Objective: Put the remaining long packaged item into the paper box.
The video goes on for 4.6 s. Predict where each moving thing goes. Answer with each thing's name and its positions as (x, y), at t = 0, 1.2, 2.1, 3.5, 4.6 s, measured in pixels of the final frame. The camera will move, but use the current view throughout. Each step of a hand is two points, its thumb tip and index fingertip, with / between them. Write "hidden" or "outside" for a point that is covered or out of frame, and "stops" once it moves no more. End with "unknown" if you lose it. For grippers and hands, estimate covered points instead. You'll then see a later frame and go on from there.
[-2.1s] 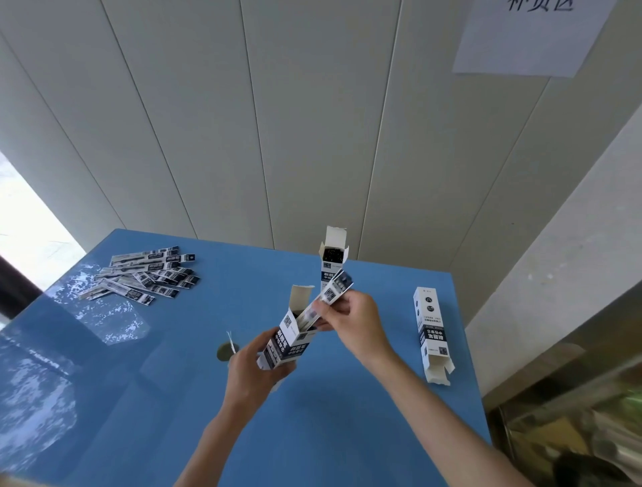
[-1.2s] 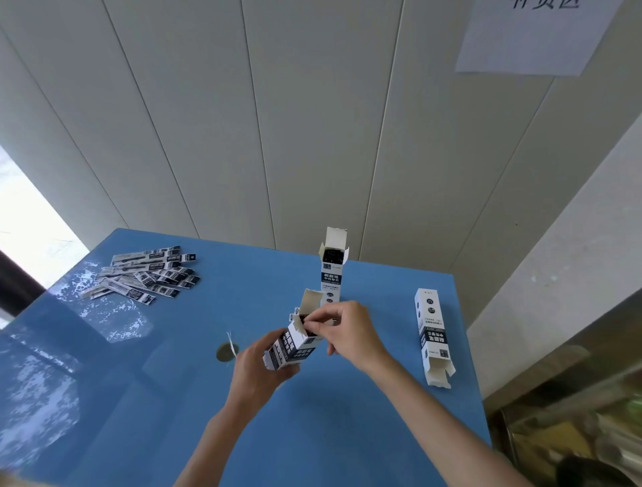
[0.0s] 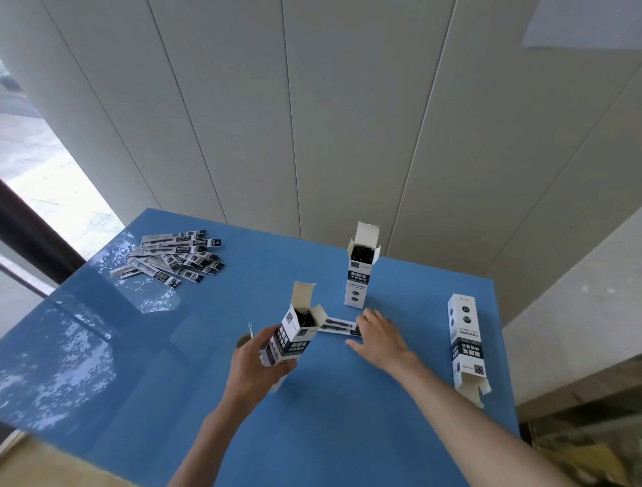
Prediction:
open black-and-white paper box: (291, 338) (317, 346) (336, 345) (336, 336) (340, 332)
pair of long packaged pen refills: (343, 327) (380, 350) (390, 288) (366, 297) (365, 306)
left hand: (292, 363)/(288, 331) (315, 377)/(313, 340) (337, 372)/(337, 337) (343, 357)/(337, 323) (342, 355)/(339, 322)
right hand: (348, 337)/(361, 327) (383, 348)/(388, 352) (404, 278)/(399, 285) (356, 301)/(361, 306) (363, 315)/(364, 313)

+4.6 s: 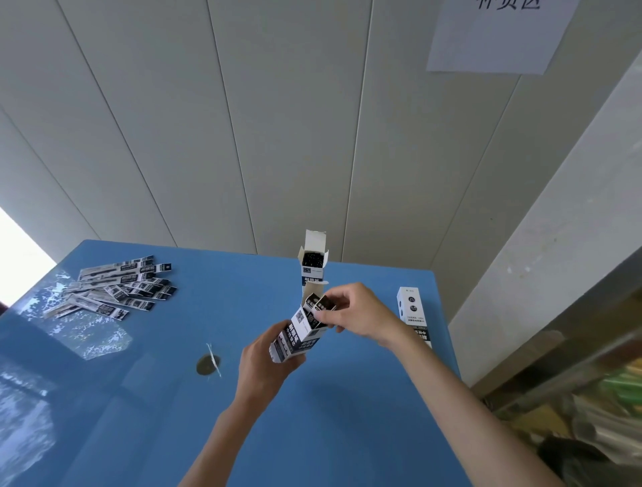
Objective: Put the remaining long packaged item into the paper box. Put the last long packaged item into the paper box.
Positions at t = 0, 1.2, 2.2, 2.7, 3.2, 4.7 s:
open black-and-white paper box: (298, 334) (307, 342) (360, 302) (362, 300) (360, 306) (360, 306)
left hand: (302, 357)/(296, 325) (309, 365)/(303, 331) (361, 316)/(358, 299) (367, 311)/(357, 285) (361, 283)/(350, 258) outside
right hand: (316, 313)/(317, 312) (323, 338)/(310, 335) (402, 307)/(400, 290) (415, 309)/(411, 295) (386, 287)/(382, 272) (4, 367)/(20, 340)

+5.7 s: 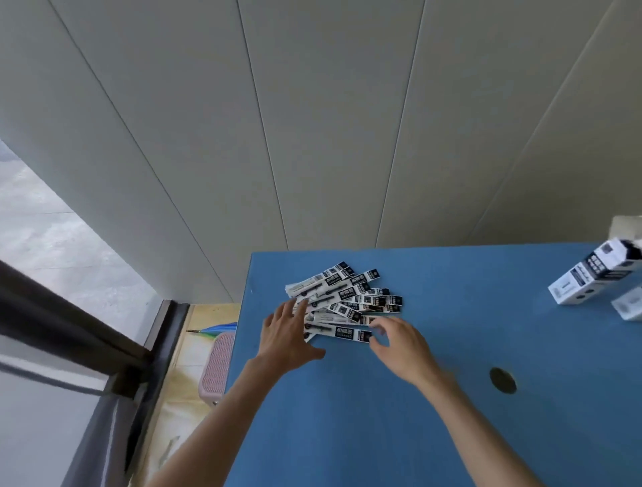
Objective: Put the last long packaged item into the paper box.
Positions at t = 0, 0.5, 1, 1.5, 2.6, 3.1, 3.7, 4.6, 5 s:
large bunch of packaged pen refills: (341, 301) (343, 304) (347, 312) (341, 327) (333, 315) (335, 352) (313, 362) (346, 366) (326, 344)
left hand: (327, 350)/(304, 295) (336, 332)/(319, 274) (333, 331)/(325, 306) (325, 349)/(310, 343) (341, 357)/(340, 335) (350, 366)/(345, 361) (326, 354)/(318, 358) (364, 369)/(343, 354) (337, 336)/(334, 336)
right hand: (370, 337)/(369, 330) (355, 344)/(358, 338) (374, 346)/(376, 338) (386, 366)/(387, 359) (314, 338)/(317, 317) (331, 340)/(342, 313) (377, 352)/(382, 332) (411, 362)/(411, 345) (401, 360)/(402, 343)

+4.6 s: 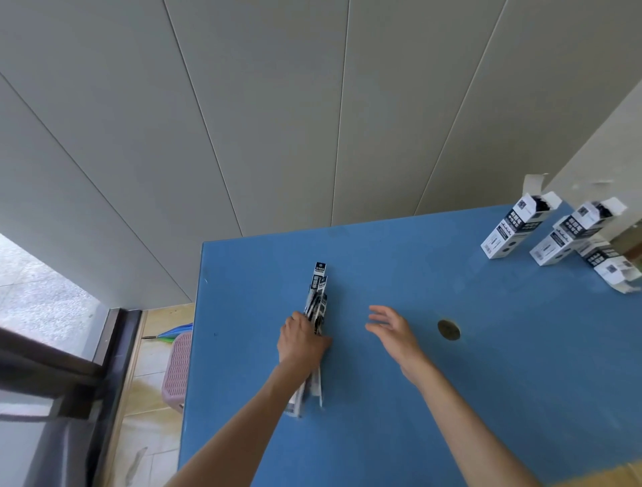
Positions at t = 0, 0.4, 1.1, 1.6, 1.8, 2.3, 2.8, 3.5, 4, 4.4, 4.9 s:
large bunch of packaged pen refills: (309, 339) (287, 320) (255, 284) (261, 300) (264, 299) (239, 298) (229, 295) (243, 281) (331, 294) (433, 318) (554, 344)
left hand: (326, 339)/(305, 328) (296, 310)/(294, 311) (273, 279)/(264, 274) (277, 298)/(264, 292) (273, 292)/(262, 290) (250, 281)/(238, 305) (234, 276)/(240, 292) (247, 296)/(238, 292) (319, 315)/(315, 309) (431, 342)/(433, 323) (573, 369)/(572, 355)
right hand: (368, 325)/(368, 310) (359, 324)/(359, 309) (347, 326)/(345, 310) (352, 333)/(350, 317) (351, 333)/(348, 318) (342, 329)/(338, 315) (337, 320)/(333, 306) (333, 308)/(330, 294) (403, 324)/(404, 305) (546, 369)/(543, 343) outside

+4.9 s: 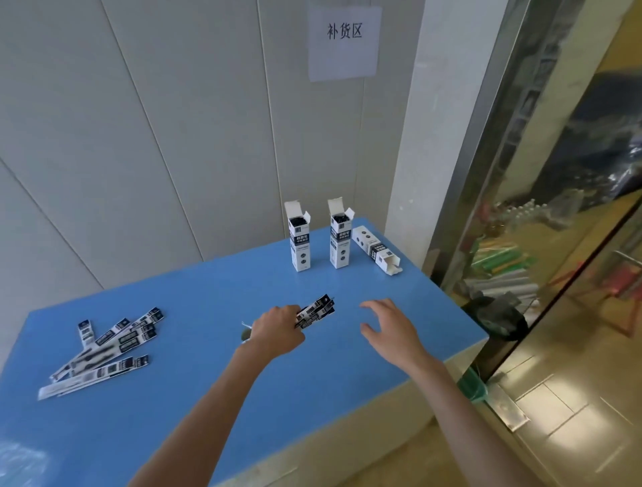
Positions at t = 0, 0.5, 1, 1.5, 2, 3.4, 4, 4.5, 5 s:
open black-and-white paper box: (341, 239) (341, 239) (341, 239) (341, 239) (341, 239) (310, 277) (314, 283) (318, 283) (320, 283)
large bunch of packaged pen refills: (298, 319) (338, 289) (355, 273) (362, 273) stops
left hand: (292, 331)/(297, 322) (333, 307)/(329, 296) (350, 288)/(346, 280) (371, 285)/(348, 268) (356, 238)/(324, 233) (325, 279)/(312, 277) (329, 286)/(316, 284) (332, 286)/(318, 284) (335, 285)/(319, 284)
right hand: (362, 323)/(361, 306) (393, 293)/(389, 281) (397, 265)/(391, 258) (397, 256)/(388, 250) (393, 249)/(384, 242) (375, 301)/(364, 291) (379, 299)/(377, 292) (385, 306)/(382, 299) (381, 306)/(380, 301)

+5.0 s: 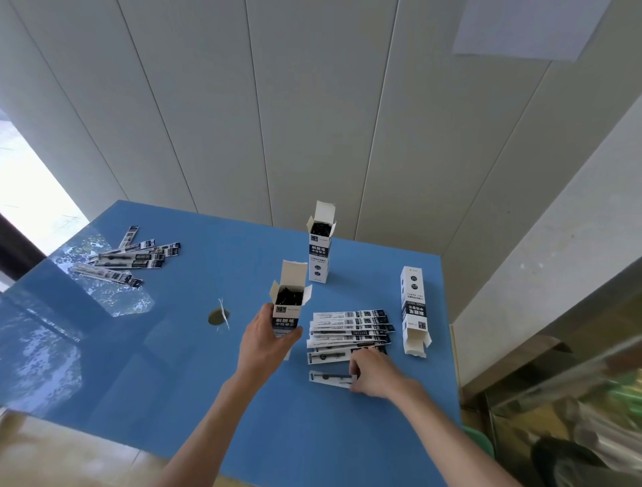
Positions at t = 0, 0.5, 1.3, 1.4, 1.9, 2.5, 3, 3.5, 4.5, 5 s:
open black-and-white paper box: (287, 315) (289, 310) (304, 297) (305, 296) (308, 295) (311, 296) (313, 298) (311, 302) (323, 306) (326, 308)
pair of long packaged pen refills: (347, 382) (359, 344) (362, 321) (364, 317) (374, 307) (380, 290) (396, 304) (383, 293) (392, 265) (383, 252)
left hand: (300, 329)/(286, 316) (301, 323)/(288, 309) (315, 311)/(303, 295) (318, 309)/(305, 294) (321, 308)/(308, 294) (322, 311)/(310, 297) (328, 313)/(313, 298) (326, 317)/(312, 300) (332, 320)/(319, 304) (334, 320)/(320, 301)
right hand: (355, 384)/(354, 379) (351, 341)/(343, 345) (367, 330)/(356, 312) (371, 325)/(360, 312) (386, 324)/(370, 304) (389, 300)/(383, 301) (392, 290)/(382, 287) (383, 288)/(371, 283) (390, 254)/(377, 265) (373, 247)/(377, 255)

